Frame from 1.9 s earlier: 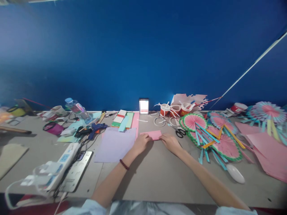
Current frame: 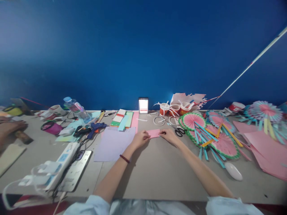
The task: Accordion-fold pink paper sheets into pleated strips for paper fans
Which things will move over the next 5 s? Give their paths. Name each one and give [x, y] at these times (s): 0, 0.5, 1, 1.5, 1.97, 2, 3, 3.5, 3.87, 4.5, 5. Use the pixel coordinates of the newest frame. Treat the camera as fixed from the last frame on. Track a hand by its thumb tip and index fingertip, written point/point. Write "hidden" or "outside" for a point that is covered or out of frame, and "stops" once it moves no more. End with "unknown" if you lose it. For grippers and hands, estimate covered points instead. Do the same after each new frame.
left hand: [150, 138]/[151, 138] [150, 138]/[151, 138] [150, 138]/[151, 138] [148, 135]/[149, 135] [142, 138]/[144, 138] [142, 138]/[144, 138] [141, 138]/[143, 138] [142, 138]/[143, 140] [143, 138]/[143, 141] [142, 138]/[143, 140] [141, 142]/[143, 142]

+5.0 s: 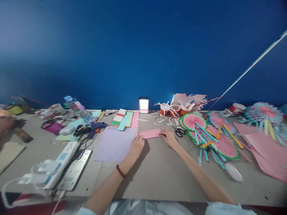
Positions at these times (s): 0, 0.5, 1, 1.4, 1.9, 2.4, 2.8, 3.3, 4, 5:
pink folded paper with blue edges: [150, 134] [150, 134] [150, 134] [150, 134] [150, 137] [153, 143] stops
left hand: [141, 142]/[144, 142] [146, 147]/[148, 138] [147, 148]/[148, 138] [144, 138]/[145, 139] [143, 134]/[145, 134] [145, 138]/[145, 140] [143, 141]/[146, 142] [142, 140]/[146, 142] [148, 149]/[150, 145] [153, 150]/[152, 141]
right hand: [160, 135]/[158, 136] [163, 143]/[157, 137] [159, 145]/[156, 137] [158, 138]/[156, 137] [159, 136]/[157, 137] [161, 138]/[160, 139] [162, 138]/[160, 139] [163, 139]/[160, 140] [161, 147]/[157, 141] [158, 149]/[156, 141]

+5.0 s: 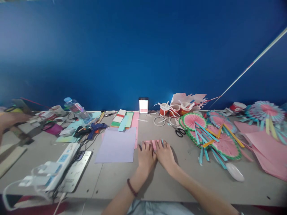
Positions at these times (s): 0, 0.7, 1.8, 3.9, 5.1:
left hand: [153, 151]/[152, 142] [153, 152]/[151, 141] [151, 148]/[152, 143] [146, 151]/[147, 151] [145, 144]/[149, 140]

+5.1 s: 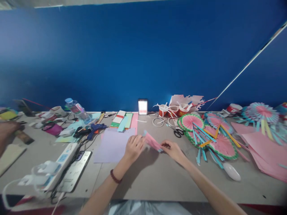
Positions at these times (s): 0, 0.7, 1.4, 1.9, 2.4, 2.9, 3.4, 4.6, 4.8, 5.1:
pink folded paper with blue edges: [152, 142] [150, 138] [153, 145] [152, 135] stops
left hand: [144, 143]/[147, 139] [149, 147]/[152, 143] [146, 147]/[150, 146] [148, 140]/[151, 139] [149, 141]/[150, 142] [149, 138]/[150, 140] stops
right hand: [161, 147]/[160, 147] [153, 148]/[151, 145] [164, 144]/[161, 144] [161, 139]/[158, 138] [161, 141]/[157, 142] [160, 138]/[158, 139] stops

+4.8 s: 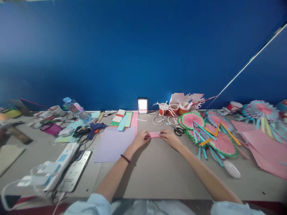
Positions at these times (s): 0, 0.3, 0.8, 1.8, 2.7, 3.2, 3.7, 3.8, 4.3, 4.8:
right hand: [160, 136]/[158, 137] [161, 136]/[158, 136] [161, 136]/[158, 137] [164, 142]/[158, 138] [160, 139]/[159, 138] [160, 141]/[158, 140] stops

